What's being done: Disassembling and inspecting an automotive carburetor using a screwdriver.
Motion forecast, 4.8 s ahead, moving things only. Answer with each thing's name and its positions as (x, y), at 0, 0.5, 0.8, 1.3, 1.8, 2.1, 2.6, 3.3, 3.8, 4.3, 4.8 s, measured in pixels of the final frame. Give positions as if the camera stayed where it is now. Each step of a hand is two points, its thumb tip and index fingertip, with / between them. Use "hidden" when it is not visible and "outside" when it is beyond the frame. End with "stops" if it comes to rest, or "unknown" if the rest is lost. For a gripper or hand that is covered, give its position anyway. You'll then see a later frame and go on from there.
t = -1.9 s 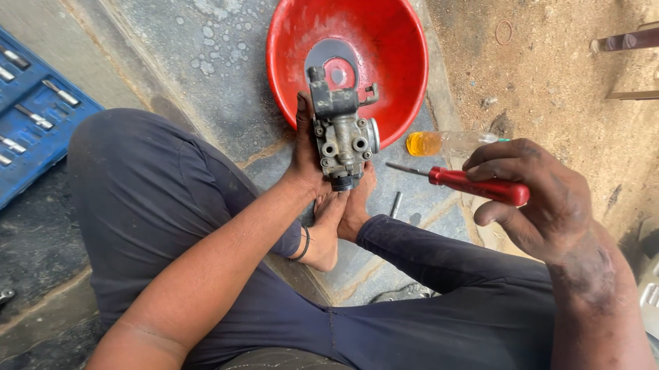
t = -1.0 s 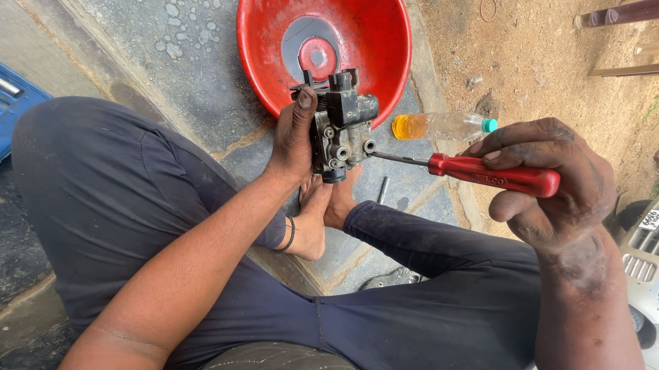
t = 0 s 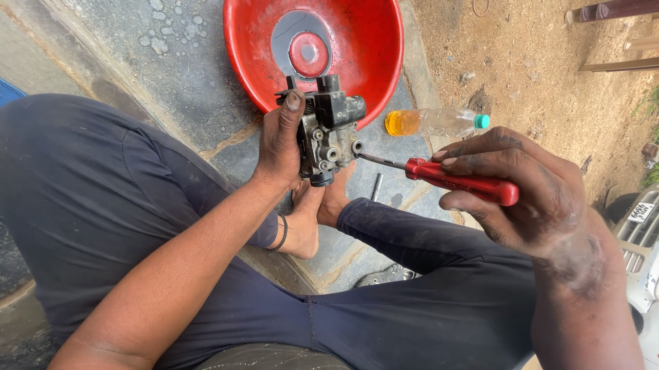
metal carburetor with black sensor: (325, 129) (325, 131) (329, 120) (330, 121) (334, 109) (334, 110) (342, 112) (342, 107) (351, 113) (335, 119) (334, 105)
red-handled screwdriver: (432, 173) (425, 175) (427, 168) (411, 165) (438, 156) (464, 171) (455, 162) (446, 161) (436, 172) (422, 172) (430, 160)
left hand: (292, 98)/(319, 124) (297, 99)/(320, 120) (317, 98)/(316, 106) (328, 100)/(313, 95) (312, 78)/(316, 97) (307, 83)/(323, 99) (316, 95)/(319, 102) (318, 97)/(319, 93) (352, 122)/(329, 86) (333, 102)/(321, 96) (319, 88)/(313, 87)
right hand: (438, 207)/(455, 166) (437, 218)/(443, 174) (433, 187)/(425, 168) (428, 182)/(405, 153) (438, 174)/(441, 150) (472, 189)/(495, 157) (474, 180)/(483, 153) (463, 178)/(471, 152) (435, 189)/(421, 154) (435, 182)/(401, 163) (436, 181)/(435, 143)

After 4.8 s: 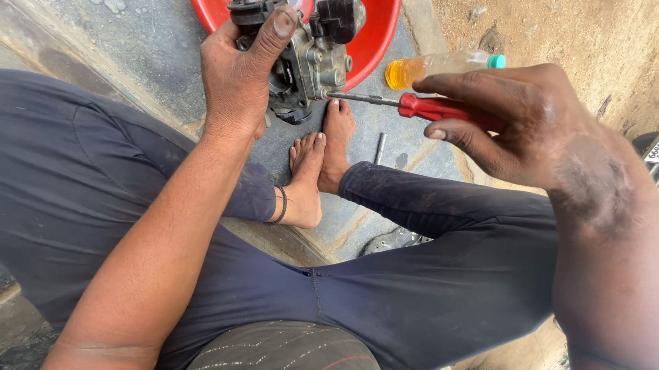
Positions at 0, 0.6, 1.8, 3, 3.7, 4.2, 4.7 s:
metal carburetor with black sensor: (307, 53) (308, 54) (314, 69) (302, 72) (307, 70) (309, 63) (296, 53)
red-handled screwdriver: (420, 107) (457, 85) (425, 106) (457, 101) (454, 95) (448, 101) (423, 82)
left hand: (284, 32)/(283, 36) (282, 36)/(282, 33) (314, 59)/(294, 41) (257, 58)/(298, 29) (261, 60)/(298, 26) (284, 79)/(293, 21) (275, 49)/(270, 15)
right hand: (429, 131)/(426, 85) (458, 112)/(468, 66) (428, 126)/(421, 90) (466, 121)/(485, 77) (465, 119)/(477, 78) (457, 125)/(464, 95) (429, 107)/(419, 70)

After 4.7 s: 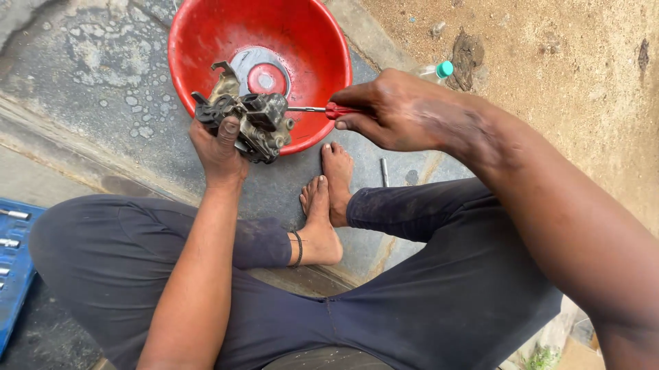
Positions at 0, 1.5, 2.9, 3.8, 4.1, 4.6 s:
metal carburetor with black sensor: (250, 119) (257, 126) (270, 142) stops
red-handled screwdriver: (335, 110) (327, 109) (318, 118) (325, 114) (324, 120) (319, 120)
left hand: (229, 124)/(229, 101) (224, 107)/(250, 102) (224, 119)/(276, 118) (230, 116)/(279, 115) stops
right hand: (344, 126)/(331, 103) (358, 120)/(324, 114) (330, 137)/(323, 90) (336, 130)/(327, 83) (330, 148)/(334, 103) (332, 126)/(312, 91)

